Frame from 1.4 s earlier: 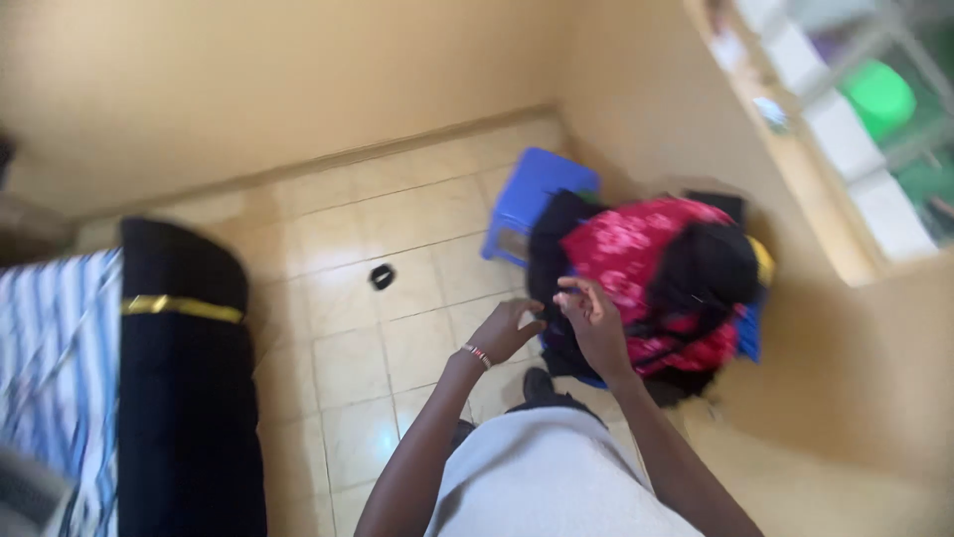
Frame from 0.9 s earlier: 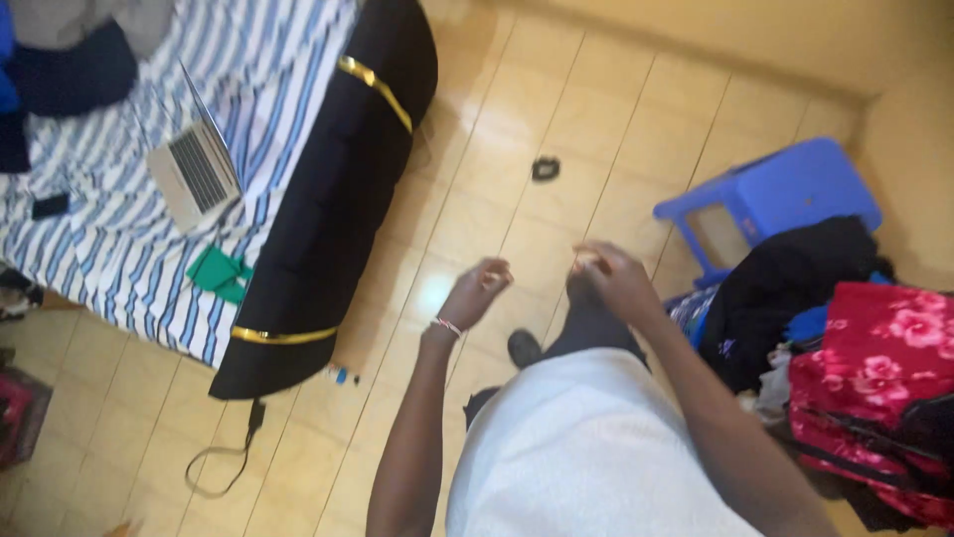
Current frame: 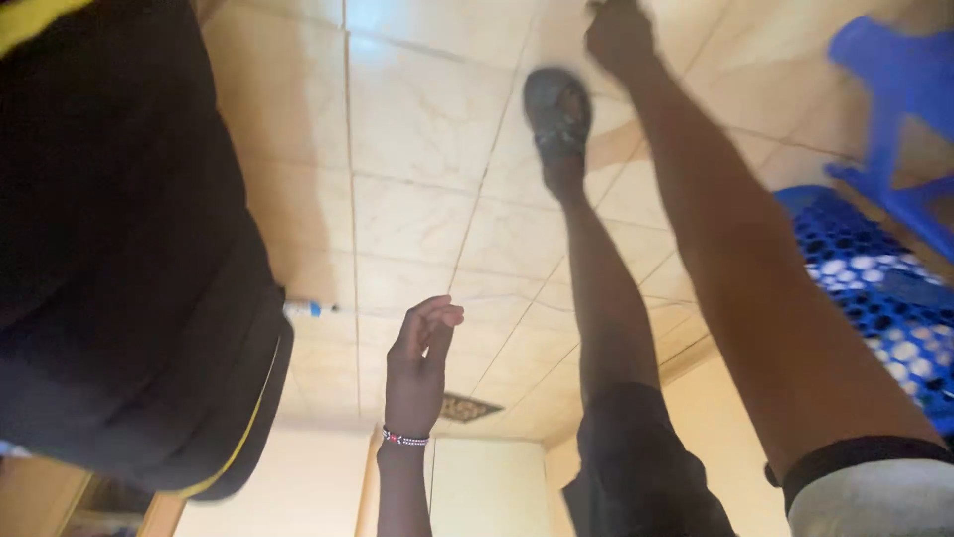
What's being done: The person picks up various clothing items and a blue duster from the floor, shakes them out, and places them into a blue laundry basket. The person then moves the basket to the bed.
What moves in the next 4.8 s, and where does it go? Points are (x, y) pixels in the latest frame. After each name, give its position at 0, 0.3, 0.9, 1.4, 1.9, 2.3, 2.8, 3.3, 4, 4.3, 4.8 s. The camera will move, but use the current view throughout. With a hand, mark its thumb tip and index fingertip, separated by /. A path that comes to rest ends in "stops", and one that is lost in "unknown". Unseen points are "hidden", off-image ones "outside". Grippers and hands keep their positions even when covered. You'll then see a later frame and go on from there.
black fabric scrunchie: (649, 42) (644, 34) outside outside hidden hidden hidden hidden hidden hidden hidden
left hand: (448, 321)/(446, 302) (461, 362)/(452, 343) outside outside outside outside outside outside outside outside outside
right hand: (595, 50)/(600, 24) (624, 54)/(640, 18) outside outside outside outside outside outside outside outside outside

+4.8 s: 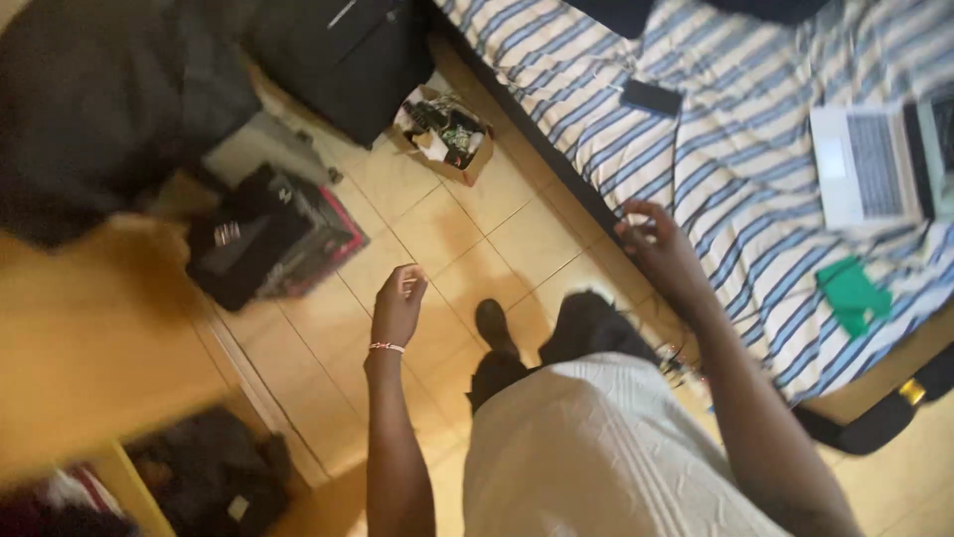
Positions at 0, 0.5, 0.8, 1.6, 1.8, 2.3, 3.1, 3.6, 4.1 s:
blue perforated laundry basket lid: hidden outside outside outside (815, 92) (762, 494) outside outside outside
left hand: (423, 277)/(418, 270) (448, 106)/(442, 106) (511, 5)/(506, 11) outside (613, 43)/(615, 47) (672, 353)/(664, 351) outside outside outside
right hand: (623, 232)/(628, 214) (639, 55)/(641, 53) outside (692, 52)/(701, 76) (669, 206)/(684, 243) (601, 465)/(599, 491) outside outside outside

